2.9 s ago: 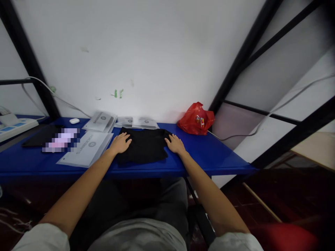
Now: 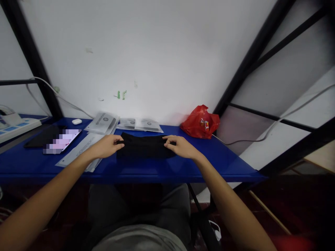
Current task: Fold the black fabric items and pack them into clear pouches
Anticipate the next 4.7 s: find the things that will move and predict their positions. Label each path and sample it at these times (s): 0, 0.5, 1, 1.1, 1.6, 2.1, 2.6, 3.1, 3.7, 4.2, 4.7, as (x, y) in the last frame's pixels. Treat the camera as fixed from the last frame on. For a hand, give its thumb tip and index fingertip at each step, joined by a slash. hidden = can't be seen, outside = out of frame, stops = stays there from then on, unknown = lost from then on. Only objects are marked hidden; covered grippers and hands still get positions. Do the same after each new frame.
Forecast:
black fabric garment: (145, 146) (145, 147) (146, 149) (146, 149) (147, 148) (146, 149) (147, 152) (137, 148) (148, 150) (132, 148) (138, 149)
left hand: (125, 145)/(123, 147) (126, 147)/(129, 144) (122, 155)/(123, 159) (122, 155)/(122, 159) (124, 140)/(124, 141) (129, 150)/(128, 143) (128, 158)/(120, 154) (112, 139)/(109, 136) (138, 147)/(137, 143) (120, 147)/(113, 149) (127, 146)/(122, 141)
right hand: (165, 144)/(167, 150) (160, 148)/(160, 143) (166, 157)/(163, 156) (166, 157)/(164, 157) (161, 141)/(161, 139) (153, 153)/(153, 145) (172, 145)/(170, 140) (171, 145)/(170, 139) (167, 145)/(166, 139) (137, 150)/(133, 147) (146, 147)/(143, 144)

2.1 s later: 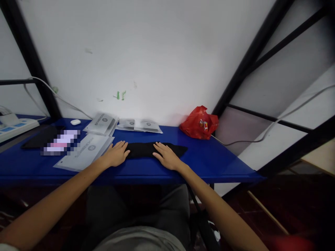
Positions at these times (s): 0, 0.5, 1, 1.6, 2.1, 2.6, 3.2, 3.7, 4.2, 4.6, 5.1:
black fabric garment: (146, 150) (146, 153) (136, 149) (147, 151) (131, 149) (138, 149) (142, 152) (146, 154) (148, 151) (153, 146) (152, 146)
left hand: (129, 150)/(128, 143) (127, 159)/(119, 155) (111, 140)/(108, 136) (137, 148)/(136, 144) (120, 148)/(112, 150) (127, 147)/(121, 142) (134, 145)/(138, 142) (141, 153)/(138, 149) (133, 150)/(131, 143) stops
right hand: (153, 154)/(152, 145) (171, 146)/(170, 141) (171, 145)/(170, 140) (167, 145)/(165, 140) (136, 151)/(132, 147) (145, 148)/(142, 144) (170, 149)/(167, 147) (159, 150)/(156, 145) (144, 153)/(144, 143) (153, 148)/(151, 141) (154, 148)/(151, 142)

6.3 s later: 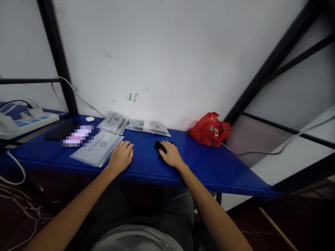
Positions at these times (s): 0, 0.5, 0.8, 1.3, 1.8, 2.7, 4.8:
black fabric garment: (161, 147) (163, 147) (171, 150) (180, 155) (180, 155) (173, 151) (154, 154)
frosted pouch with logo: (98, 149) (104, 149) (141, 148) (149, 144) (146, 143) (147, 144) (154, 148)
left hand: (131, 149)/(133, 145) (116, 153)/(117, 155) (138, 157)/(142, 159) (145, 144)/(147, 147) (135, 146)/(137, 147) (135, 147)/(137, 147) (147, 154)/(150, 153)
right hand: (160, 150)/(160, 142) (162, 150)/(163, 143) (170, 153)/(171, 146) (156, 157)/(148, 151) (156, 154)/(151, 146) (179, 159)/(174, 147) (153, 155)/(150, 145)

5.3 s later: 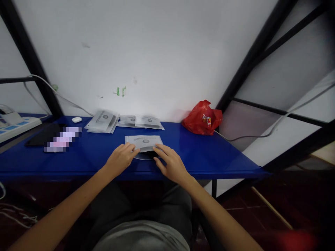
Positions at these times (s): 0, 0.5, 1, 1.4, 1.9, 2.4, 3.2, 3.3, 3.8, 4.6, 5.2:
frosted pouch with logo: (144, 145) (145, 140) (144, 141) (143, 142) (142, 139) stops
left hand: (133, 152)/(139, 151) (136, 153)/(138, 147) (134, 151)/(137, 150) (131, 148)/(135, 150) (134, 142)/(138, 143) (131, 132)/(132, 134) (128, 131)/(129, 130) (128, 132)/(129, 130) (132, 136)/(136, 136) (141, 140)/(145, 143) (131, 135)/(134, 138)
right hand: (156, 160)/(152, 150) (155, 154)/(152, 146) (158, 152)/(156, 148) (156, 154)/(155, 151) (154, 149)/(151, 148) (150, 141)/(149, 140) (155, 139)/(154, 140) (155, 140)/(154, 141) (153, 143)/(154, 143) (145, 142)/(142, 142) (157, 143)/(154, 144)

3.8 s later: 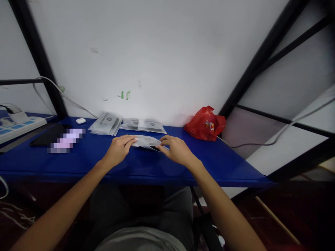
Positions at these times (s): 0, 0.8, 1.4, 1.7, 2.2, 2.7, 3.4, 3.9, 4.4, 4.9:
left hand: (136, 139)/(140, 139) (144, 144)/(147, 146) (134, 138)/(137, 141) (136, 145)/(139, 146) (134, 144)/(136, 147) (127, 144)/(128, 139) (128, 148)/(126, 146) (127, 146)/(123, 150) (128, 144)/(127, 147) (128, 142)/(128, 144)
right hand: (156, 147)/(156, 147) (148, 146)/(145, 146) (159, 147)/(156, 148) (158, 149)/(156, 149) (158, 149)/(155, 149) (167, 149)/(165, 144) (166, 151)/(163, 149) (161, 147)/(160, 151) (163, 148)/(162, 150) (163, 146)/(163, 148)

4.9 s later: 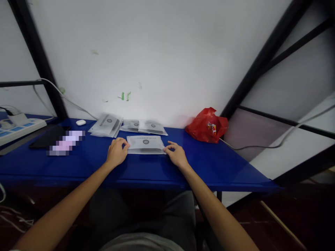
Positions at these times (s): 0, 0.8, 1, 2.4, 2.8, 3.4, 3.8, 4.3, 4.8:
frosted pouch with logo: (146, 144) (142, 122) (142, 120) (138, 124) stops
left hand: (128, 144)/(128, 147) (128, 121)/(128, 123) (129, 120)/(129, 122) (138, 141)/(136, 137) (134, 145)/(133, 141) (116, 136)/(116, 131) (115, 135)/(115, 135) (114, 136)/(115, 136) (112, 136)/(112, 136)
right hand: (164, 149)/(164, 151) (157, 125)/(156, 126) (156, 123)/(155, 125) (154, 142)/(156, 138) (155, 147)/(156, 142) unknown

